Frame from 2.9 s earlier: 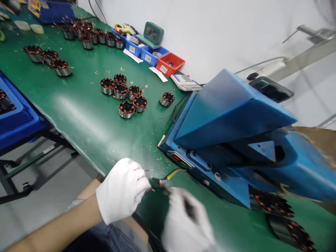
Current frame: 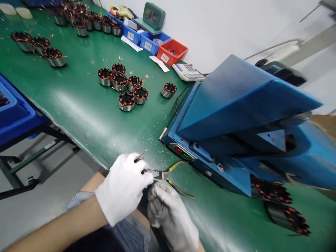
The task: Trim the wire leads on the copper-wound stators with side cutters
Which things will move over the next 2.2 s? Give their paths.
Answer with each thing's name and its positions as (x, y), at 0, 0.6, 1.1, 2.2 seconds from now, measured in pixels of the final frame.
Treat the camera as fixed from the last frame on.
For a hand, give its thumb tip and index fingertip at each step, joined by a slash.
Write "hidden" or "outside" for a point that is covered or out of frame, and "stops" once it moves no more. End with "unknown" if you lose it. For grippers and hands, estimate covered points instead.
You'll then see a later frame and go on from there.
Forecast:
yellow-handled side cutters: (165, 175) (165, 175) (165, 175) (157, 199)
right hand: (151, 183)/(148, 198) (149, 187)/(149, 191) (186, 187)/(180, 205) (152, 213)/(150, 201)

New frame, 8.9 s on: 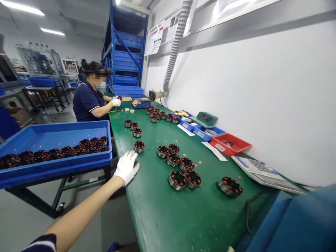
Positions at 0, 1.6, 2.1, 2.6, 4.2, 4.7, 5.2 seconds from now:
copper-wound stator: (177, 180) (177, 180) (177, 180) (176, 215) outside outside outside

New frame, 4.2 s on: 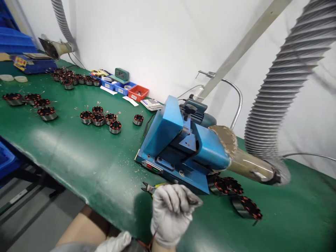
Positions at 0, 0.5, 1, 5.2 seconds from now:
copper-wound stator: (135, 247) (130, 228) (132, 230) (118, 200)
left hand: (144, 232)/(145, 215) (142, 239)/(144, 226) (134, 216)/(135, 201) (127, 195)/(128, 200)
right hand: (197, 201)/(174, 212) (144, 213)/(142, 214) (180, 196)/(172, 199) unknown

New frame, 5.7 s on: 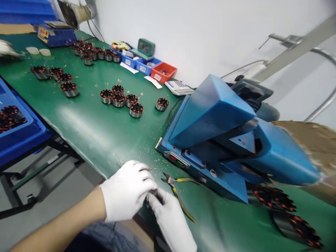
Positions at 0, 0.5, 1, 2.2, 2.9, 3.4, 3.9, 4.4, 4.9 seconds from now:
left hand: (145, 189)/(154, 192) (147, 187)/(146, 188) (150, 186)/(147, 190) (147, 192)/(146, 193) (148, 190)/(146, 193) (148, 191)/(146, 193) (147, 191)/(147, 192) (149, 190)/(146, 192) (140, 191)/(156, 177)
right hand: (147, 192)/(146, 197) (151, 189)/(153, 181) (154, 190)/(151, 186) (153, 192)/(154, 203) (154, 197)/(157, 208) (156, 192)/(159, 210) unknown

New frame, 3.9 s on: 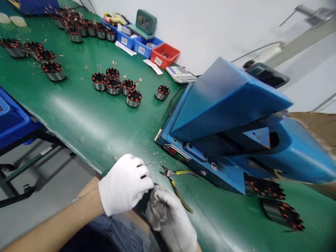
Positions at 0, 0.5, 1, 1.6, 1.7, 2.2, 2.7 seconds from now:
copper-wound stator: (138, 185) (139, 185) (142, 182) (134, 175) (133, 175) (129, 173) (131, 181)
left hand: (146, 185)/(146, 187) (147, 184)/(145, 187) (139, 186)/(155, 172) (137, 180)/(142, 169) (135, 185)/(143, 166) (122, 173)/(140, 165) (129, 183)/(144, 171)

